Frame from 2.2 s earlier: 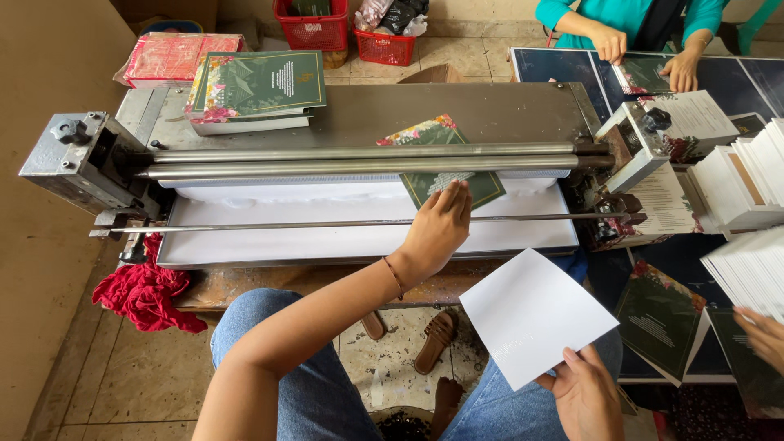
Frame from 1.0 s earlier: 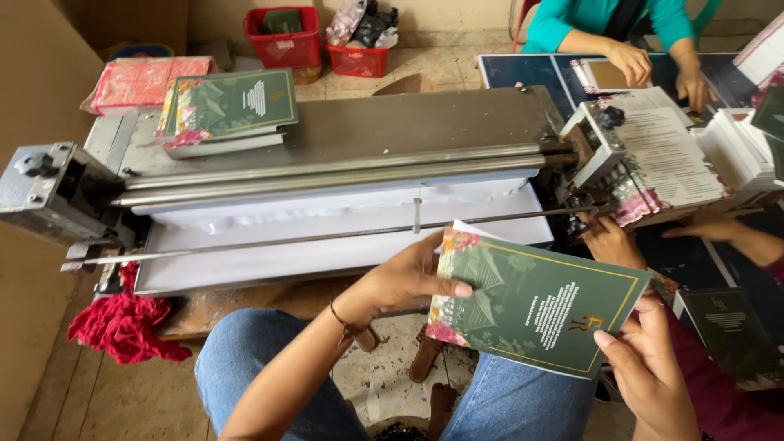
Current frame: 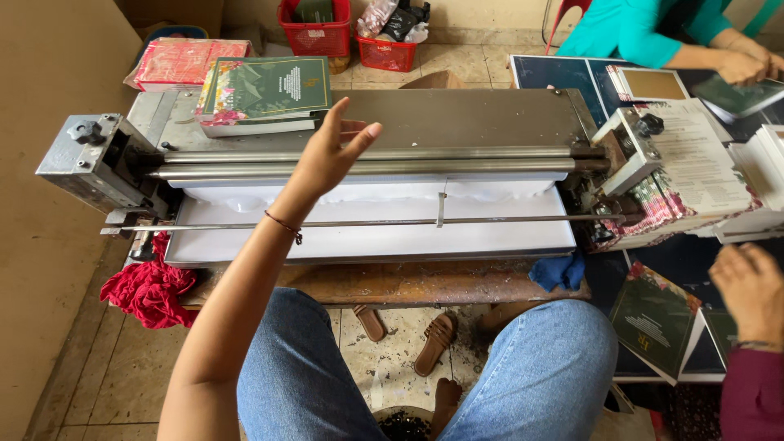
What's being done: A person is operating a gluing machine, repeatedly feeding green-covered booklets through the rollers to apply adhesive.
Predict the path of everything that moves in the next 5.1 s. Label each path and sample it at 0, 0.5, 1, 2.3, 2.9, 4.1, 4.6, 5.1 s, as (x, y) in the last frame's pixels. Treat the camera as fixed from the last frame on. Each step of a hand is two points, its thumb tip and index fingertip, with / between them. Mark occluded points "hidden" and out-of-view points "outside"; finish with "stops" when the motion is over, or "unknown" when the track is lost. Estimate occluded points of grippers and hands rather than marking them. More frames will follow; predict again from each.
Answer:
green floral cover sheet with white back: (683, 220) outside hidden hidden hidden hidden hidden hidden
green floral cover sheet with white back: (270, 87) (273, 89) (266, 85) (406, 94) (424, 131) (585, 237) (556, 202) (583, 218)
left hand: (377, 140)/(349, 109) (343, 94)/(295, 64) (339, 92)/(308, 87) (446, 123)/(419, 101) (446, 129)/(427, 110) (399, 135)/(391, 110) (341, 116)/(336, 132) (363, 102)/(357, 104)
right hand: (753, 243)/(741, 223) (688, 255)/(659, 271) (625, 284)/(576, 308) (598, 277)/(558, 282) (529, 258)/(517, 252) (595, 245)/(588, 235) (571, 266)/(587, 241) (589, 277)/(612, 248)

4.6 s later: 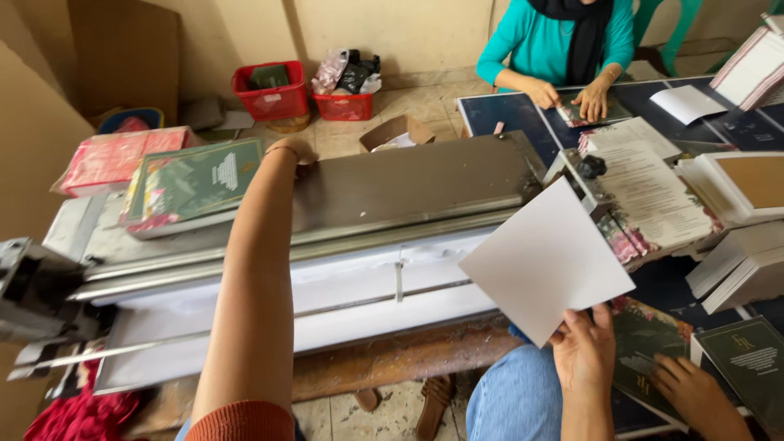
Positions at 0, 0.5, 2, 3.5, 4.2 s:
green floral cover sheet with white back: (546, 260) (580, 277) (566, 300) (562, 386) (502, 351)
green floral cover sheet with white back: (198, 181) (198, 181) (213, 160) (410, 226) (443, 310)
left hand: (314, 168)/(310, 182) (338, 150)/(332, 151) (323, 158)/(261, 127) (435, 292)/(438, 262) (457, 392)/(461, 356)
right hand: (568, 323)/(584, 293) (589, 333)/(610, 300) (600, 370)/(622, 319) outside/(605, 379) (494, 403)/(517, 367)

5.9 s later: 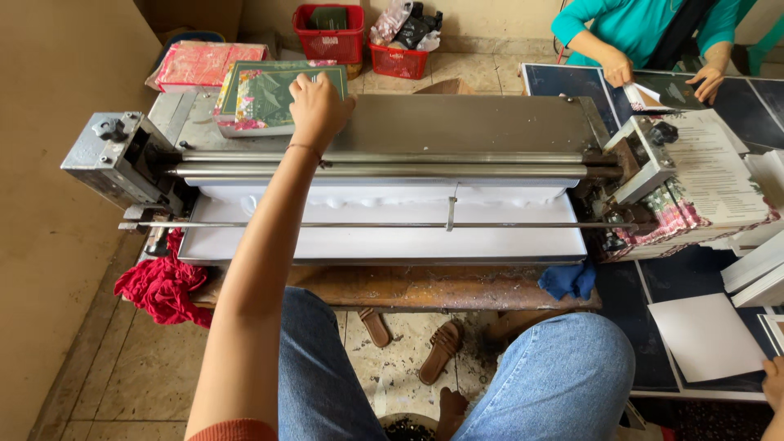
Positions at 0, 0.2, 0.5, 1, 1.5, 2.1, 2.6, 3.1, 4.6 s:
green floral cover sheet with white back: (287, 97) (288, 92) (283, 94) (288, 95) (422, 115) (447, 166) (446, 223) (494, 231) (560, 316)
green floral cover sheet with white back: hidden hidden hidden hidden (287, 98) (287, 98) (287, 98) (281, 93) (446, 167)
left hand: (362, 99)/(328, 87) (377, 111)/(320, 95) (330, 85)/(327, 87) (322, 81)/(330, 82) (456, 139)/(434, 142) (449, 143)/(436, 123) (352, 101)/(295, 93) (349, 104)/(330, 106) (473, 236)/(463, 199)

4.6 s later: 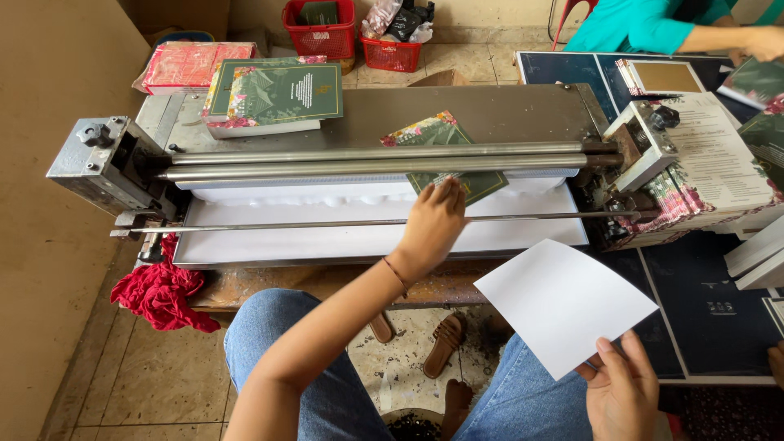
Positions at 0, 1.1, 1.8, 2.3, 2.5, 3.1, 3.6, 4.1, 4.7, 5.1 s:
green floral cover sheet with white back: (565, 306) (530, 285) (611, 291) hidden hidden hidden hidden hidden hidden hidden
green floral cover sheet with white back: (445, 160) (499, 295) (607, 306) (645, 327) stops
green floral cover sheet with white back: (282, 92) (282, 92) (282, 92) (282, 92) (279, 92) (368, 65) (433, 112) (445, 162) (447, 222) (525, 227)
green floral cover sheet with white back: hidden hidden hidden hidden hidden (262, 88) (262, 88) (262, 88) (261, 89) (322, 73)
left hand: (474, 229)/(462, 192) (473, 299)/(430, 224) (459, 216)/(423, 156) (360, 116)/(306, 94) (355, 104)/(315, 98) (378, 88)/(369, 85) (453, 136)/(445, 135) (359, 87)/(331, 66) (340, 94)/(303, 89) (356, 73)/(351, 96)
right hand: (603, 349)/(606, 320) (562, 346)/(567, 304) (670, 359)/(694, 316) unknown

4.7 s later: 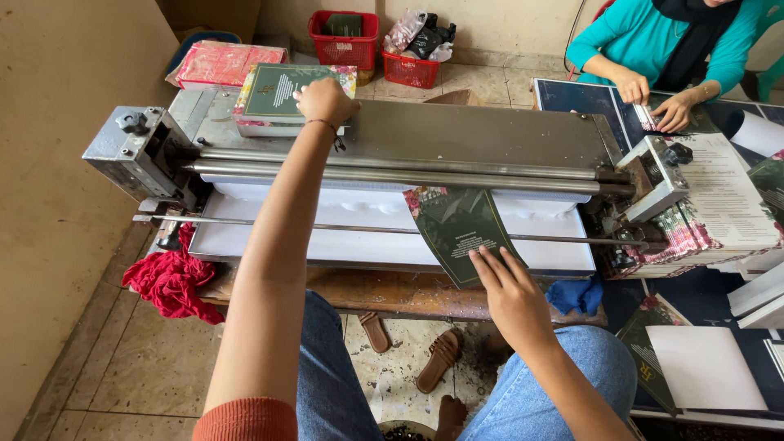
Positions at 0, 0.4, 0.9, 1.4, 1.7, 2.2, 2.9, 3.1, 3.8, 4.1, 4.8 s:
green floral cover sheet with white back: (463, 233) (539, 244) (590, 309) (578, 321) (568, 324) (528, 333) (510, 302) (518, 311) (546, 346) (739, 194) hidden
green floral cover sheet with white back: (296, 91) (357, 81) (435, 127) (437, 121) (452, 142) (455, 185) (492, 272) (523, 301) (554, 335) (748, 177) hidden
left hand: (371, 102)/(335, 94) (389, 83)/(381, 104) (471, 145)/(445, 165) (441, 145)/(465, 132) (474, 155)/(466, 135) (464, 241)/(476, 213) (501, 339)/(509, 313) (496, 327)/(481, 276) (486, 314)/(468, 258) (441, 289)/(431, 256) (371, 97)/(320, 78)
right hand: (496, 287)/(476, 261) (565, 321)/(561, 307) (611, 371)/(619, 332) (599, 380)/(605, 338) (588, 378)/(591, 339) (549, 378)/(546, 354) (524, 345)/(512, 331) (551, 363)/(555, 325) (623, 372)/(634, 334) (713, 364)/(728, 350) (692, 306)/(678, 314)

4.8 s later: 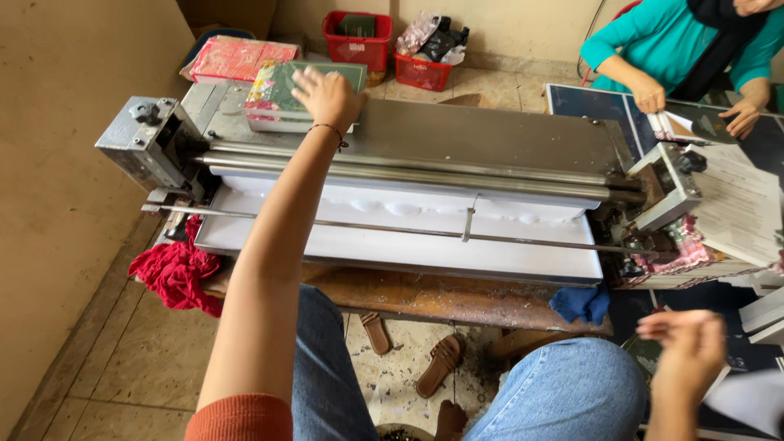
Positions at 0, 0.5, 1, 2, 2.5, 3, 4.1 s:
green floral cover sheet with white back: (304, 89) (330, 66) (458, 127) (468, 228) (498, 239) (588, 319) (524, 340)
green floral cover sheet with white back: hidden (306, 86) (306, 86) (297, 86) (306, 79) (443, 119) (461, 213)
left hand: (378, 97)/(328, 78) (359, 64)/(356, 72) (482, 150)/(463, 149) (364, 85)/(306, 74) (345, 70)/(346, 78) (467, 142)/(446, 152) (466, 260)/(471, 246)
right hand: (700, 321)/(685, 328) (586, 318)/(569, 315) (584, 323)/(570, 317) (493, 268)/(471, 253) (563, 300)/(552, 277) (636, 372)/(634, 336) (554, 371)/(550, 340)

